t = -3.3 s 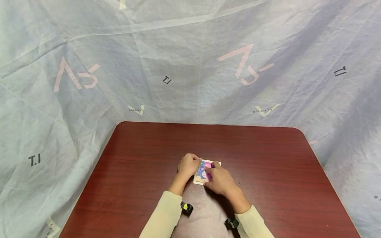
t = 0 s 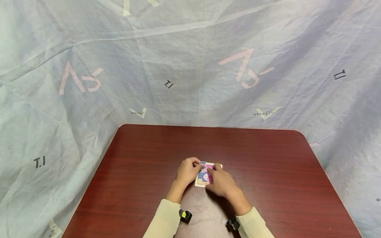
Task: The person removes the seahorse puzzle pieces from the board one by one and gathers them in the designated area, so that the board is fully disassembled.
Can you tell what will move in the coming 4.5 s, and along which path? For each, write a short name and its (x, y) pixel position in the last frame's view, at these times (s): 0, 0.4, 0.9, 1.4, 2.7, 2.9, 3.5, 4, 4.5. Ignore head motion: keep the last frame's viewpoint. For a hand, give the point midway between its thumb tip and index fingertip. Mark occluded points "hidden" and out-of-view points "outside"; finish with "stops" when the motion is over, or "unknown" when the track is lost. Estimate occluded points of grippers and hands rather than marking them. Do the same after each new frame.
blue-green puzzle piece: (202, 165) (200, 165) (193, 165) (185, 165) (173, 165) (172, 166) hidden hidden (172, 166)
left hand: (204, 165) (201, 164) (194, 163) (186, 162) (173, 163) (173, 162) (176, 163) (188, 166) (199, 171)

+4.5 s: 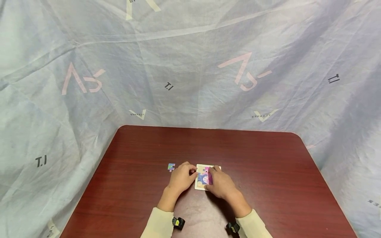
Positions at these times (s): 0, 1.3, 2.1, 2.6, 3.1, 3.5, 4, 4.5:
left hand: (198, 172) (207, 172) (207, 173) (207, 173) (209, 172) (210, 170) (207, 168) (203, 167)

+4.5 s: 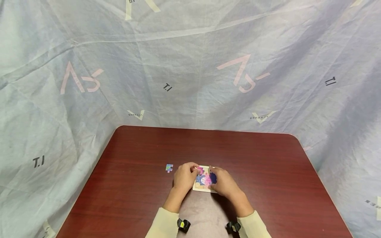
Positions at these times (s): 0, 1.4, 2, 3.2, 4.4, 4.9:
pink puzzle piece: (200, 171) (184, 168) (179, 169) (177, 168) stops
left hand: (201, 168) (184, 166) (179, 166) (175, 164) (199, 171) (209, 176)

